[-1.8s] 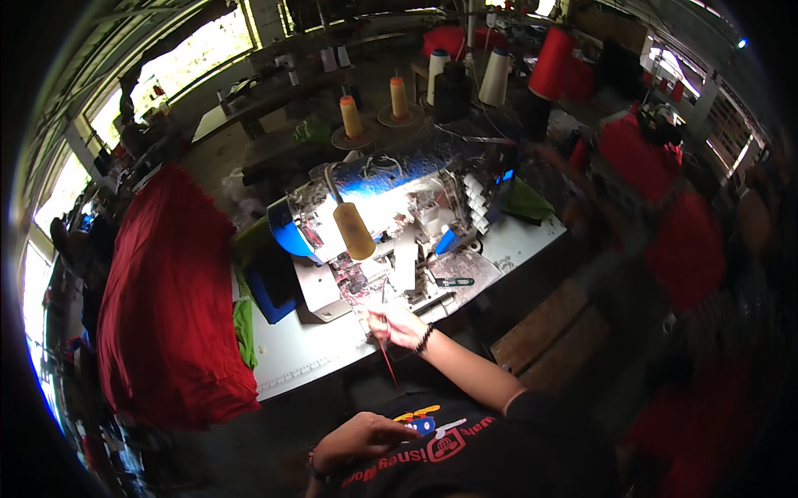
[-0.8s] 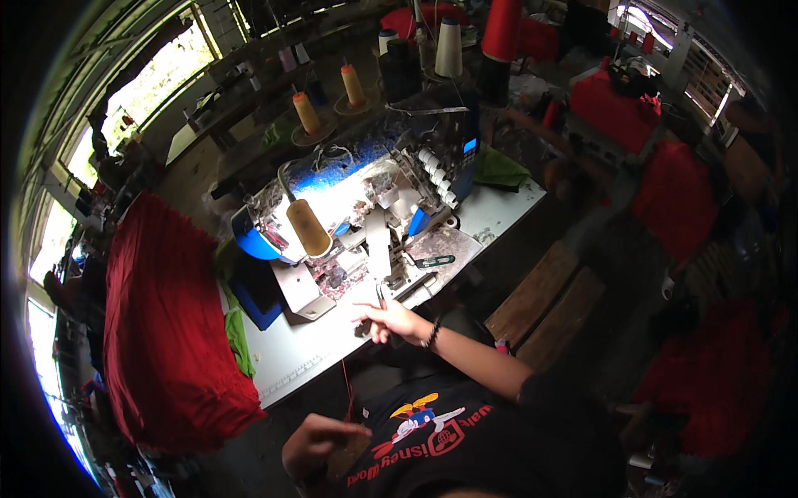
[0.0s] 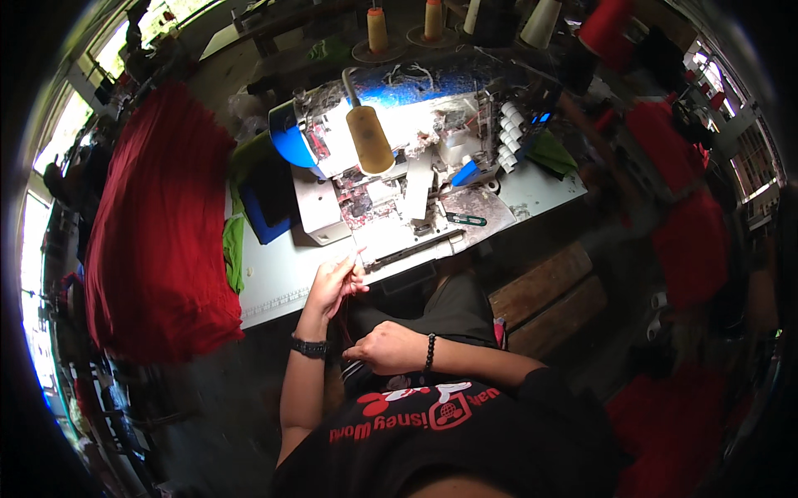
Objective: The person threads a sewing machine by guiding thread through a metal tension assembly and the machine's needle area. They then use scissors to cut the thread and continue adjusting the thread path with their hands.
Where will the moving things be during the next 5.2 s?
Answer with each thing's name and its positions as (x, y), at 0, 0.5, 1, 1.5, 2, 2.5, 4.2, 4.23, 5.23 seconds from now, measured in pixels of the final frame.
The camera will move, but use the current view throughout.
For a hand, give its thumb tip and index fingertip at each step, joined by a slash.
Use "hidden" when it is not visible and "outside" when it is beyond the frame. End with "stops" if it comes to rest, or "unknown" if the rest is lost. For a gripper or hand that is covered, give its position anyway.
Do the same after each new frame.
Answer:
metal tweezers: (352, 366) (438, 180) (439, 184) (437, 182) (366, 255) (336, 355) (381, 268) (382, 268) (360, 327)
red sewing thread: (348, 303) (353, 263) (357, 264) (358, 300) (326, 311) (335, 318) (332, 298) (332, 298) (367, 294)
left hand: (347, 253)/(362, 250) (332, 300)/(345, 296) (339, 302)/(352, 296) (341, 347)/(371, 332) (273, 492)/outside (329, 279)/(342, 277) (289, 356)/(288, 351) (287, 358)/(286, 353) (302, 344)/(295, 343)
right hand: (372, 358)/(347, 351) (447, 208)/(440, 188) (442, 202)/(442, 194) (446, 198)/(444, 181) (360, 213)/(341, 213) (358, 345)/(343, 335) (369, 270)/(366, 275) (370, 273)/(367, 277) (367, 330)/(352, 316)

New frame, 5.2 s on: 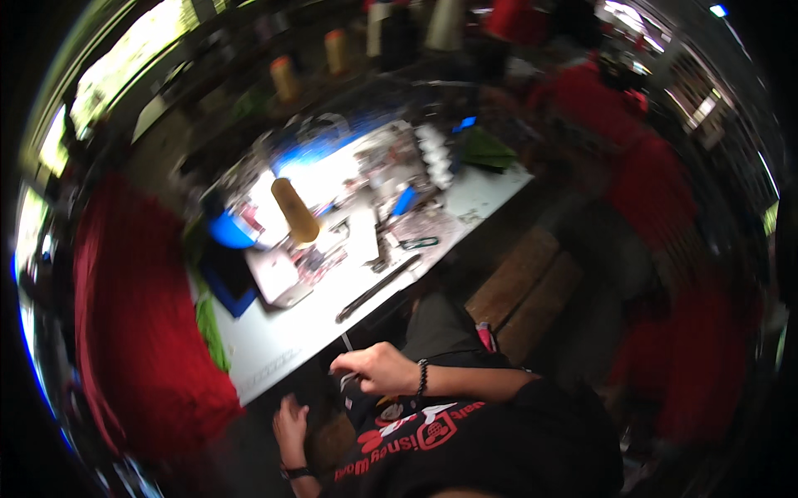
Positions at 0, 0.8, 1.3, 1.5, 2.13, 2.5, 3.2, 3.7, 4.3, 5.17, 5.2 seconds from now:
metal tweezers: (348, 377) (384, 297) (370, 293) (354, 269) (353, 281) (351, 288) hidden hidden hidden hidden hidden
red sewing thread: (347, 341) (350, 301) (335, 275) (333, 277) (327, 285) (326, 291) (324, 281) (322, 274) (322, 272) (331, 276) (332, 275)
left hand: (303, 403)/(296, 404) (339, 322)/(339, 320) (345, 293)/(327, 268) (343, 296)/(329, 274) (320, 292)/(324, 281) (313, 291)/(319, 286) (312, 284)/(315, 274) (301, 277)/(312, 270) (307, 270)/(311, 264) (313, 281)/(320, 276) (314, 281)/(320, 276)
right hand: (355, 378)/(337, 369) (370, 269)/(369, 277) (350, 274)/(340, 272) (333, 275)/(332, 284) (331, 286)/(336, 295) (330, 293)/(326, 287) (348, 279)/(336, 270) (331, 268)/(325, 261) (331, 271)/(323, 263) (342, 269)/(342, 263) (342, 270)/(342, 264)

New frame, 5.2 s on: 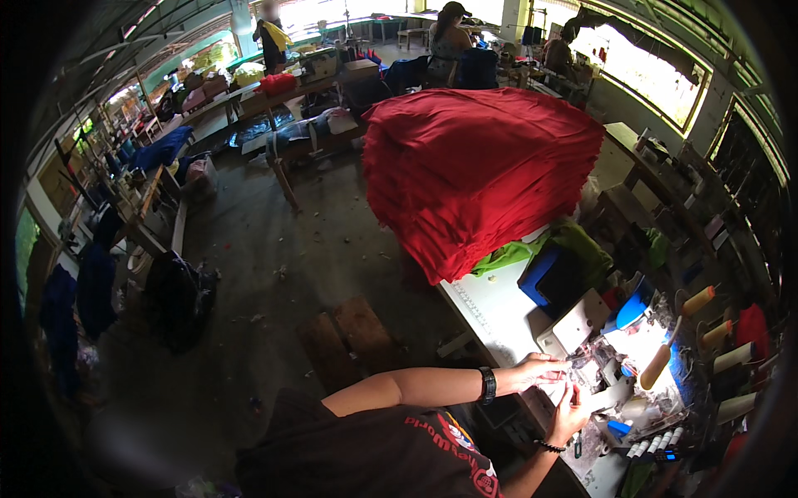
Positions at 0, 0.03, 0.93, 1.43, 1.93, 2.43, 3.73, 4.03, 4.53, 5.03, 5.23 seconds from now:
metal tweezers: hidden hidden hidden hidden hidden (603, 408) (599, 409) (595, 410) (599, 411) (519, 401) (527, 400)
red sewing thread: (566, 376) (566, 376) (564, 380) (564, 379) (570, 376) (563, 362) (555, 358) (553, 357) (558, 368) (529, 372) (517, 353)
left hand: (565, 363)/(565, 366) (565, 363)/(565, 366) (562, 369)/(565, 371) (562, 368)/(563, 371) (552, 354)/(555, 364) (530, 344)/(531, 346) (517, 344)/(518, 345) (518, 345)/(518, 346) (539, 346)/(538, 353) (531, 372)/(531, 373) (502, 351)/(503, 351)
right hand: (571, 385)/(574, 384) (570, 385)/(573, 383) (568, 389)/(570, 389) (568, 388)/(570, 390) (579, 391)/(582, 392) (592, 368)/(591, 371) (596, 357)/(596, 365) (593, 358)/(592, 364) (576, 382)/(576, 381) (521, 412)/(524, 414) (553, 424)/(556, 424)

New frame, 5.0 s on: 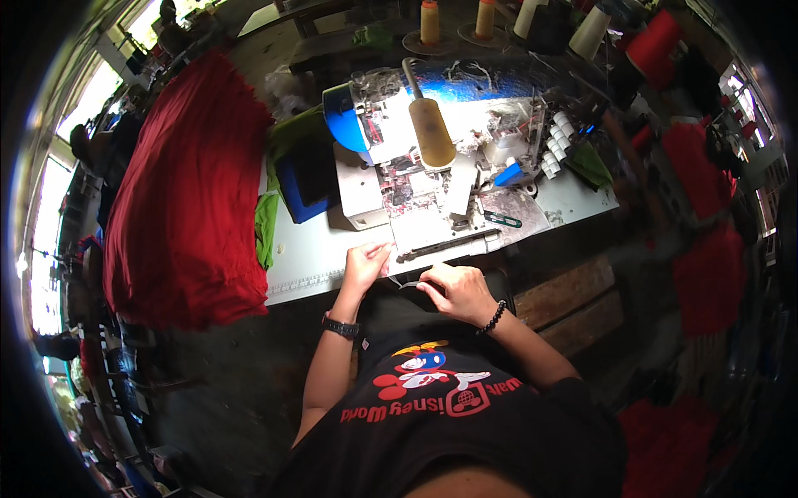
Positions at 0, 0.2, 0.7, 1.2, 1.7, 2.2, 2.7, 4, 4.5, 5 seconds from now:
metal tweezers: (409, 285) (412, 275) (420, 250) (361, 285) (331, 268) (328, 272) (326, 273) (312, 286) (319, 285) (320, 284)
red sewing thread: (391, 249) (370, 248) (396, 250) hidden hidden hidden hidden hidden hidden hidden
white hinged front cover of the sewing machine: (440, 232) (440, 232) (440, 232) (440, 232) (440, 232) (440, 232) (439, 225) (432, 191) stops
left hand: (391, 248)/(395, 246) (360, 264)/(362, 261) (389, 263)/(389, 254) (344, 247)/(354, 245) (362, 247)/(363, 244) (359, 259)/(363, 251) (360, 259)/(360, 250) (342, 259)/(343, 259) stops
right hand: (423, 288)/(428, 283) (459, 252)/(461, 248) (432, 261)/(421, 244) (432, 259)/(428, 241) (487, 195)/(469, 182) (422, 167)/(425, 157) (448, 239)/(474, 244) (564, 136)/(558, 138) (572, 136)/(566, 140) (573, 125)/(567, 128)

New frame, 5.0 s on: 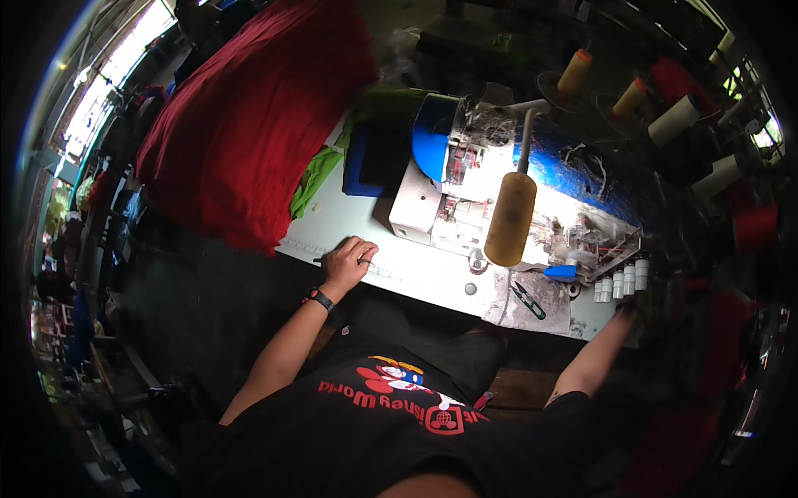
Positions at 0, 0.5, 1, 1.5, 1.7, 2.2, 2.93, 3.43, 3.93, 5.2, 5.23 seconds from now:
metal tweezers: (334, 260) (338, 259) (326, 270) (483, 289) (478, 286) (448, 213) (461, 248) (414, 335) (436, 257) (396, 304) (395, 304)
red sewing thread: hidden hidden hidden (449, 201) (452, 197) (442, 197) (446, 232) (428, 305) (412, 243) (380, 259) (384, 249)
left hand: (373, 251)/(372, 248) (376, 256)/(375, 237) (327, 258)/(356, 250) (448, 206)/(448, 195) (455, 200)/(453, 194) (436, 196)/(437, 193) (432, 223)/(434, 239) (426, 293)/(437, 297) (380, 261)/(394, 266) (332, 230)/(332, 236) (353, 226)/(361, 229)
right hand: (647, 247)/(640, 246) (651, 255)/(640, 245) (449, 310)/(454, 291) (475, 285)/(479, 279) (469, 286)/(474, 279) (458, 202)/(463, 203) (463, 245)/(465, 243) (417, 329)/(418, 326) (450, 263)/(434, 233) (408, 299)/(396, 282) (402, 304)/(393, 288)

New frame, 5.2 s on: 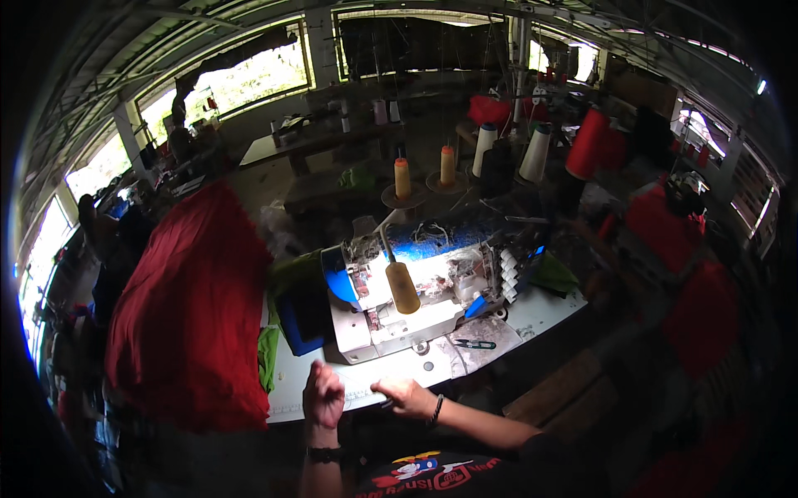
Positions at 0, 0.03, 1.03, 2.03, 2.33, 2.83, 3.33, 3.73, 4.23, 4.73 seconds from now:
metal tweezers: (385, 403) (385, 404) hidden hidden hidden (421, 429) (404, 351) (467, 341) hidden hidden
red sewing thread: (353, 376) (352, 369) (350, 398) (377, 411) (354, 416) (397, 408) (383, 378) (313, 396) (329, 380) (326, 381)
left hand: (309, 371)/(311, 373) (322, 364)/(328, 362) (286, 462)/(305, 458) (364, 456)/(379, 451) (324, 464)/(327, 463) (395, 359)/(402, 361) (352, 402)/(367, 405) (260, 453)/(258, 460) (261, 409)/(256, 403) (265, 382)/(263, 375)
right hand: (392, 396)/(375, 387) (390, 402)/(375, 394) (385, 368)/(370, 361) (401, 360)/(375, 344) (393, 375)/(377, 367) (426, 426)/(409, 422) (397, 353)/(390, 341) (479, 328)/(472, 320) (512, 263)/(523, 255) (525, 270)/(532, 265)

